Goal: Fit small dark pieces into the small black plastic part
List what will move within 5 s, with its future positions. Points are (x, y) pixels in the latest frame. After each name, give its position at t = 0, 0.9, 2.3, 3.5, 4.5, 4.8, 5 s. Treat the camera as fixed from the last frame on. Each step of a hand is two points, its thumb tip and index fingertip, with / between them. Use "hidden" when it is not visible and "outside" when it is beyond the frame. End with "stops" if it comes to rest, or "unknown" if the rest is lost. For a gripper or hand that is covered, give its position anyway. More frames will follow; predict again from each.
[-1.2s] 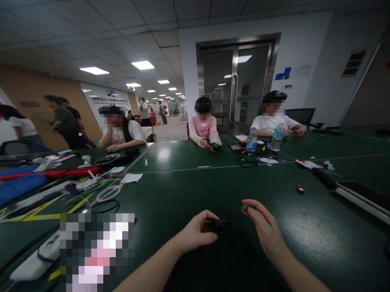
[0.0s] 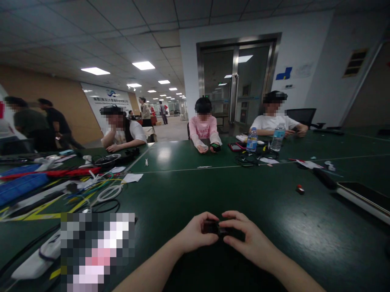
small black plastic part: (215, 228) (214, 233) stops
small dark metal-tipped piece: (222, 230) (221, 234) (219, 236) (219, 237) (236, 215) (240, 212) (240, 211)
left hand: (219, 243)/(219, 223) (214, 246)/(217, 227) (211, 246)/(216, 229) stops
right hand: (227, 239)/(218, 228) (227, 246)/(219, 226) (224, 246)/(217, 232) (222, 245)/(217, 235) (238, 219)/(235, 209) (241, 216)/(238, 208) (242, 216)/(239, 208)

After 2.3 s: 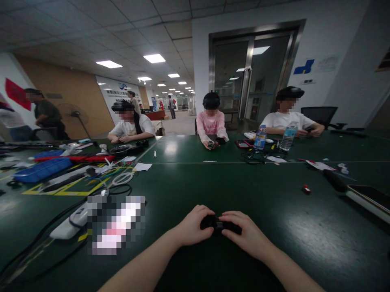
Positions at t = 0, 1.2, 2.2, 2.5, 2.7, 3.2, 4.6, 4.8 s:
small dark metal-tipped piece: (219, 224) (220, 224) (238, 207) (241, 204) (242, 203) (239, 205) (219, 225) (219, 225)
right hand: (224, 232)/(218, 220) (222, 231)/(218, 223) (239, 210)/(237, 201) (242, 207)/(240, 201) (243, 207)/(241, 200) (239, 210)/(238, 202) (222, 232)/(217, 225) (222, 232)/(217, 225)

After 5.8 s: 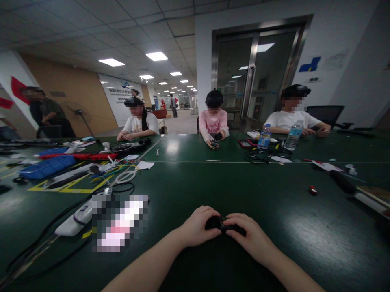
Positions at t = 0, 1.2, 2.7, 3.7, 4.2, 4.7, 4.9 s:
small dark metal-tipped piece: (224, 225) (224, 223) (223, 226) (241, 207) (245, 206) stops
right hand: (229, 232)/(222, 226) (229, 231)/(223, 216) (227, 232)/(221, 225) (242, 211)/(239, 203) (246, 209)/(244, 203) stops

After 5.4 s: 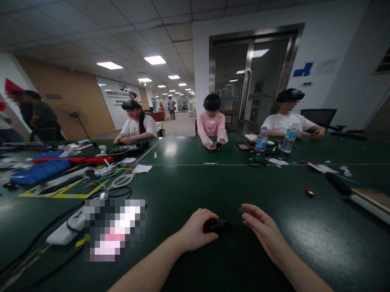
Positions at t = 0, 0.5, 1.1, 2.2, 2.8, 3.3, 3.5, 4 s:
small dark metal-tipped piece: (241, 210) (230, 217) (222, 229) (222, 222) (223, 222) (222, 224) stops
right hand: (243, 213)/(241, 205) (232, 222)/(228, 213) (226, 235)/(219, 228) (228, 230)/(223, 219) stops

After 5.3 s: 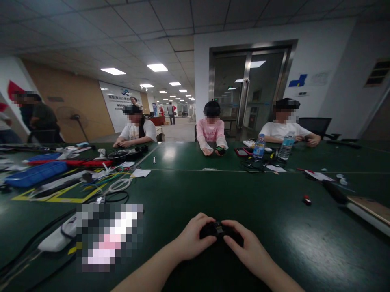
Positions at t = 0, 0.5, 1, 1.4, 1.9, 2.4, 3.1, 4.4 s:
small dark metal-tipped piece: (219, 230) (218, 233) (218, 235) (219, 237) (219, 238) (219, 238) (225, 228) (246, 214)
left hand: (214, 241)/(217, 225) (213, 242)/(218, 227) (213, 244)/(218, 227) (212, 248)/(218, 229) stops
right hand: (225, 237)/(221, 223) (223, 240)/(216, 235) (222, 243)/(217, 234) (221, 247)/(217, 237) (222, 246)/(217, 238) (222, 245)/(217, 237) (228, 231)/(224, 224) (248, 215)/(245, 208)

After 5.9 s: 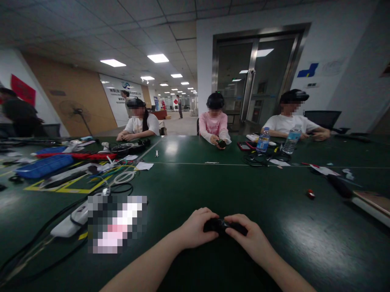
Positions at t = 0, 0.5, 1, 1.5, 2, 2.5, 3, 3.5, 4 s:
right hand: (228, 228)/(224, 221) (227, 236)/(221, 225) (228, 236)/(222, 220) (228, 235)/(222, 222) (229, 235)/(222, 222) (228, 236)/(222, 222) (228, 235)/(222, 223) (228, 234)/(222, 229) (227, 235)/(221, 230)

